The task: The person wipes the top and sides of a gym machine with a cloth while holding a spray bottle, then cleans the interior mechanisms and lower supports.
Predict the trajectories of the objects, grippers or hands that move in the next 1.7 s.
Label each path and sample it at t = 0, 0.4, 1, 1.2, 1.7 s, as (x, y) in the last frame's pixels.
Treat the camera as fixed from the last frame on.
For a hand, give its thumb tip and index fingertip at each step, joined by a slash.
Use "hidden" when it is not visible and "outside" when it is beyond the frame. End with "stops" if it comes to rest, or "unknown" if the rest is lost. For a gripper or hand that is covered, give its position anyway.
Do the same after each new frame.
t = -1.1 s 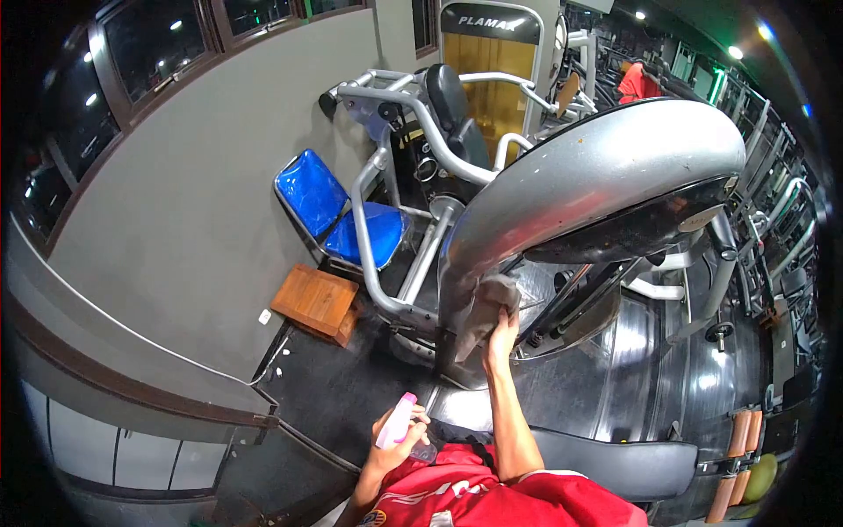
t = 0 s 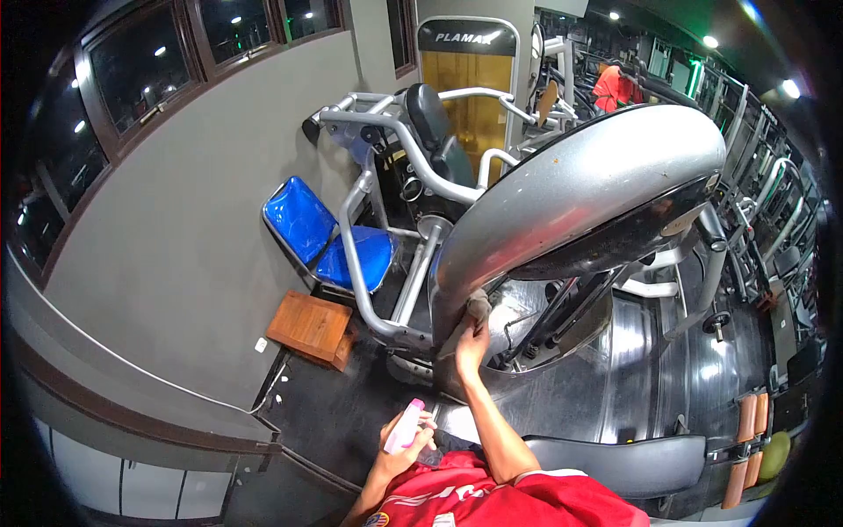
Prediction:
grey cleaning cloth: (477, 310) (481, 309) (481, 333) (534, 334) (478, 320)
spray bottle with pink top: (407, 430) (395, 432) (400, 434) (397, 435) (378, 445)
left hand: (430, 431)/(427, 416) (417, 432)/(414, 417) (421, 434)/(419, 420) (417, 434)/(415, 421) (396, 441)/(394, 431)
right hand: (470, 320)/(475, 306) (466, 321)/(472, 305) (511, 330)/(510, 312) (556, 352)/(574, 328) (474, 333)/(476, 311)

